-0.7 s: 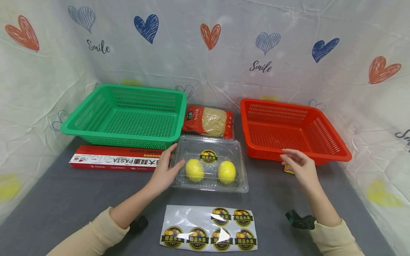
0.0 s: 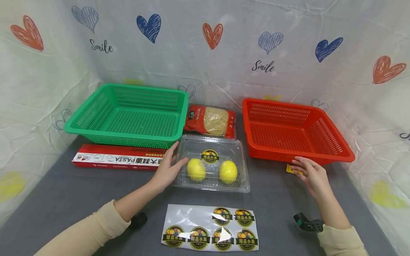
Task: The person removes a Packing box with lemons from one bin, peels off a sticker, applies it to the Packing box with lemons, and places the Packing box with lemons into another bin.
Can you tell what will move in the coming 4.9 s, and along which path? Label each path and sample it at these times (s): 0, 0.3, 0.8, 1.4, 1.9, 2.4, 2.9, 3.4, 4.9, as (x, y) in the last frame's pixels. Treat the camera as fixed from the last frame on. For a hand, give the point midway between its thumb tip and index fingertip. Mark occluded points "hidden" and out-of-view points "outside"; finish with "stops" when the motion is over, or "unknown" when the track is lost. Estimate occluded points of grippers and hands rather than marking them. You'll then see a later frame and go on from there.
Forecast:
clear plastic box with lemons: (211, 165) (211, 165) (211, 165) (211, 165) (209, 172) (209, 176) (213, 169) (220, 149) (276, 120)
left hand: (181, 149) (181, 149) (181, 150) (181, 152) (179, 156) (176, 157) (178, 147) (183, 130) (242, 103)
right hand: (296, 158) (301, 154) (304, 150) stops

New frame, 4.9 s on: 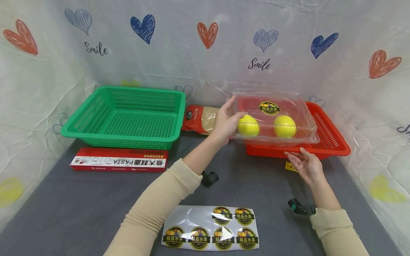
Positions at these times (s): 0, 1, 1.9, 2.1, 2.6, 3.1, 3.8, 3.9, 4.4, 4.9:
clear plastic box with lemons: (272, 119) (283, 121) (279, 128) (278, 128) (278, 128) (281, 128) (283, 130) stops
left hand: (238, 103) (256, 107) (259, 115) (260, 115) (261, 115) (266, 123) (268, 129) stops

